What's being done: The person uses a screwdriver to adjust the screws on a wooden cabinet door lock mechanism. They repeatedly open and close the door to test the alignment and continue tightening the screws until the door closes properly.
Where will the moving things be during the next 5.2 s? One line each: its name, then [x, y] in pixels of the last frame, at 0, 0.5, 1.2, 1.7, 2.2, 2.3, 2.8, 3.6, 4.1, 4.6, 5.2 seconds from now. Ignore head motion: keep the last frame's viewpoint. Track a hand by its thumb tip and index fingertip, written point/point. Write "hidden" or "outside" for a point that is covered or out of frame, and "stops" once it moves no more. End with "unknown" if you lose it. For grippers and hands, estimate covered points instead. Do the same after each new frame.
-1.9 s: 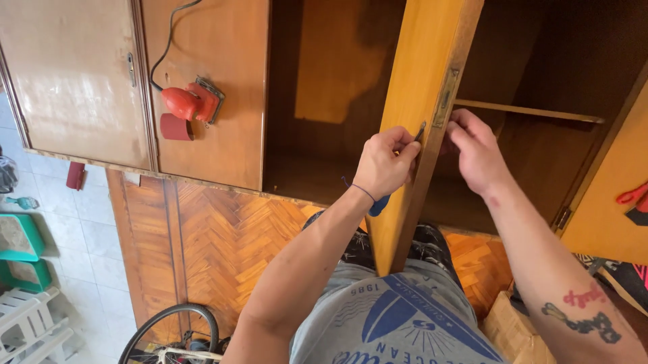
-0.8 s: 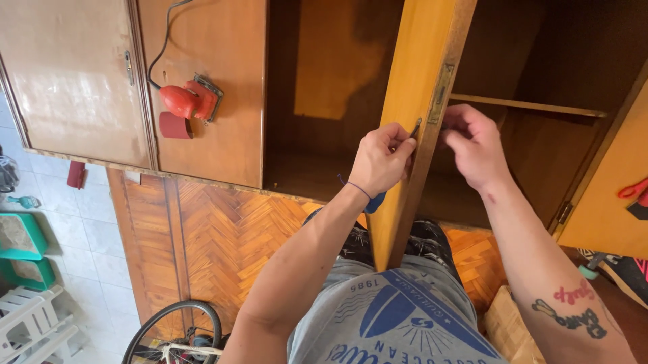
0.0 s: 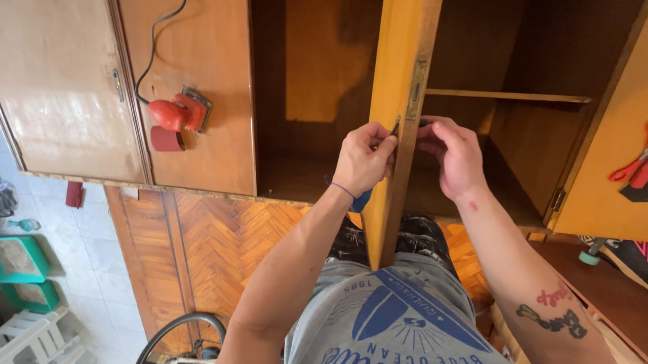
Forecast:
blue-handled screwdriver: [366, 192] [364, 193] [362, 190] [353, 191] [335, 166] [339, 166] [339, 165] [350, 169] [344, 164] [345, 159] [364, 131]
wooden cabinet door with lock: [402, 106] [400, 107] [398, 106] [396, 86] [387, 75] [390, 76] [378, 81] [393, 116] [386, 114] stops
dark metal door handle: [423, 129] [420, 135] [475, 198] [496, 222] [565, 224] [575, 222] [605, 199] stops
left hand: [391, 140]/[394, 147] [390, 140]/[393, 147] [387, 139]/[390, 146] [361, 150]/[366, 150] [345, 121]/[349, 114] [350, 122]/[352, 119] [344, 118]/[346, 115] [380, 119]/[382, 123] [377, 119]/[378, 127] [382, 123]/[375, 128] [379, 125]/[382, 119]
right hand: [430, 124]/[415, 129] [430, 127]/[423, 118] [428, 125]/[426, 106] [484, 224]/[482, 214] [549, 227]/[551, 220] [559, 224]/[562, 215] [567, 211]/[592, 209] [506, 240]/[518, 223] [482, 247]/[484, 227] [464, 252]/[458, 234] [468, 254]/[459, 238]

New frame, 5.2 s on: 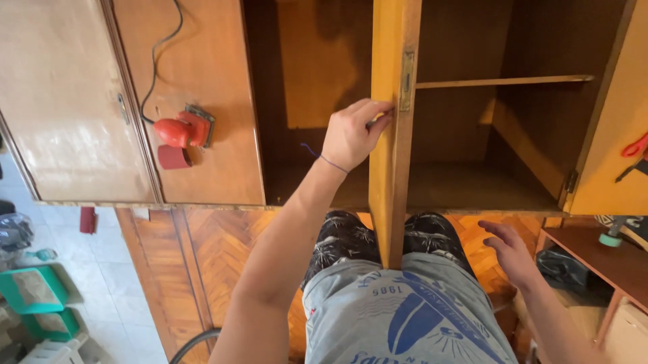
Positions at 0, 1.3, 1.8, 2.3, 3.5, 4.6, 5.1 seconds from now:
blue-handled screwdriver: [373, 121] [381, 94] [349, 142] [366, 122] [378, 100] [382, 114] [377, 109]
left hand: [387, 114]/[389, 107] [385, 112]/[380, 114] [392, 108]/[389, 120] [385, 112]/[390, 104] [387, 108]/[375, 123] [392, 112]/[383, 110] [387, 112]/[383, 112]
right hand: [490, 239]/[478, 224] [477, 194]/[466, 178] [414, 112]/[409, 103] [414, 111]/[412, 111] [426, 108]/[417, 112] [417, 114]/[418, 111] [438, 135]/[438, 130]

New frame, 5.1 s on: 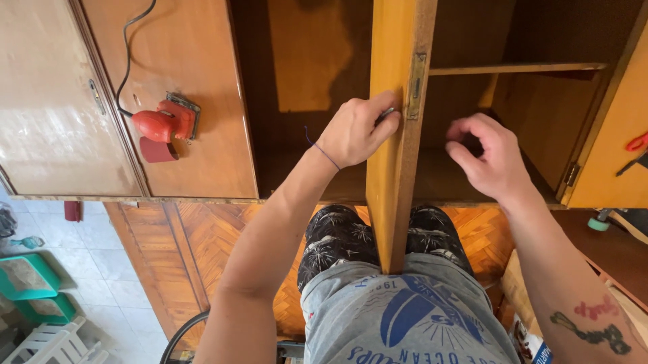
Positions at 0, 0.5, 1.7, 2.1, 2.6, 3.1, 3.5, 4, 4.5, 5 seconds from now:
blue-handled screwdriver: [383, 115] [382, 131] [384, 118] [371, 134] [377, 125] [375, 130] [370, 112] [369, 134] [379, 114] [374, 128]
left hand: [394, 119]/[389, 119] [390, 115]/[392, 119] [394, 113]/[387, 120] [389, 122]/[400, 106] [396, 111]/[392, 119] [394, 118]/[397, 116] [396, 115]/[396, 114] [393, 121]/[395, 114] [393, 105]/[384, 127] [397, 116]/[399, 114]
right hand: [447, 144]/[448, 139] [464, 169]/[459, 164] [462, 172]/[457, 164] [428, 143]/[426, 119] [419, 152]/[415, 122] [421, 154]/[414, 122] [421, 159]/[414, 127] stops

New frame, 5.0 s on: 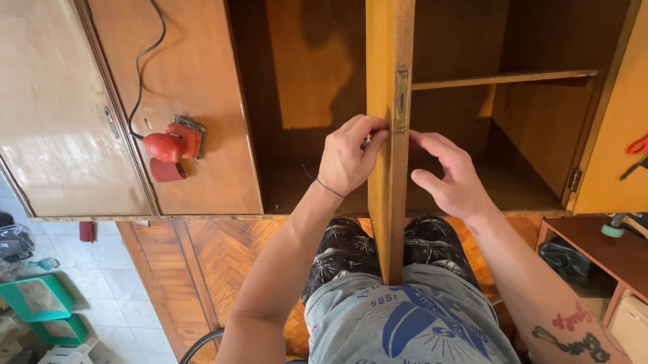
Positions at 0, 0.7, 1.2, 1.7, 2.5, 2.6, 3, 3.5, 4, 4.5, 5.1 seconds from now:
blue-handled screwdriver: [364, 144] [362, 138] [359, 143] [363, 131] [363, 132] [361, 175] [359, 139] [347, 139] [361, 175] [356, 161] [356, 130]
left hand: [385, 131]/[387, 129] [383, 129]/[384, 131] [381, 135]/[384, 127] [379, 122]/[377, 136] [380, 120]/[375, 138] [378, 118]/[378, 144] [382, 132]/[382, 128] [379, 138]/[379, 124] [371, 117]/[376, 148] [379, 123]/[379, 144] [377, 121]/[378, 143]

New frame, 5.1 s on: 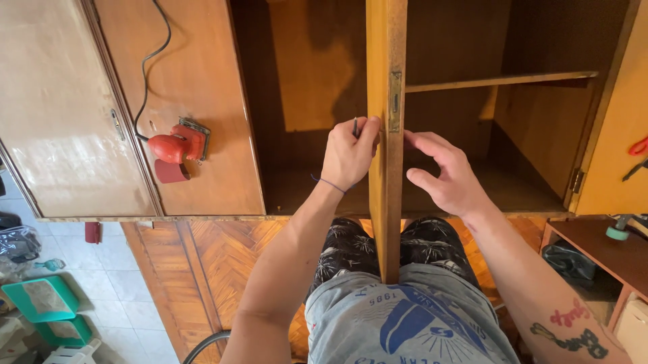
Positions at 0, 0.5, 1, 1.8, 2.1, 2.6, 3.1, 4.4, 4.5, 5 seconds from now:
blue-handled screwdriver: [355, 129] [353, 135] [353, 147] [352, 165] [348, 184] [348, 176] [356, 137] [353, 171] [351, 174] [364, 125]
left hand: [376, 121]/[377, 142] [379, 132]/[380, 129] [378, 134]/[380, 124] [373, 117]/[375, 143] [374, 133]/[374, 118] [370, 117]/[377, 145] [375, 131]/[380, 127] [375, 117]/[375, 146] [368, 116]/[372, 150] [378, 114]/[378, 130]

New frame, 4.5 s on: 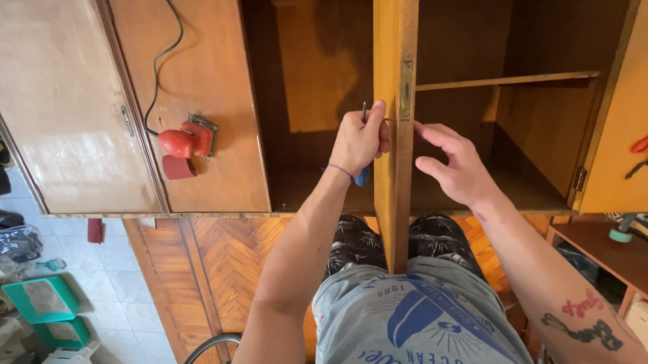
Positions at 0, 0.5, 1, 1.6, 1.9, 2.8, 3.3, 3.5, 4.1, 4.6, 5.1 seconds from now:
blue-handled screwdriver: [362, 164] [375, 117] [371, 119] [368, 165] [377, 106] [375, 114] [382, 102] [369, 153] [370, 167] [369, 165] [383, 108]
left hand: [381, 108]/[384, 141] [390, 106]/[389, 122] [393, 118]/[395, 112] [393, 113]/[393, 103] [399, 104]/[395, 109] [393, 108]/[394, 109] [397, 96]/[391, 118] [399, 109]/[397, 102] [401, 113]/[393, 113] [388, 103]/[394, 133] [400, 100]/[397, 120]
right hand: [416, 163]/[408, 135] [414, 168]/[410, 134] [399, 194]/[420, 131] [406, 187]/[419, 131] [406, 186]/[422, 130] [383, 188]/[408, 131] [390, 187]/[407, 130] [392, 185]/[408, 129] stops

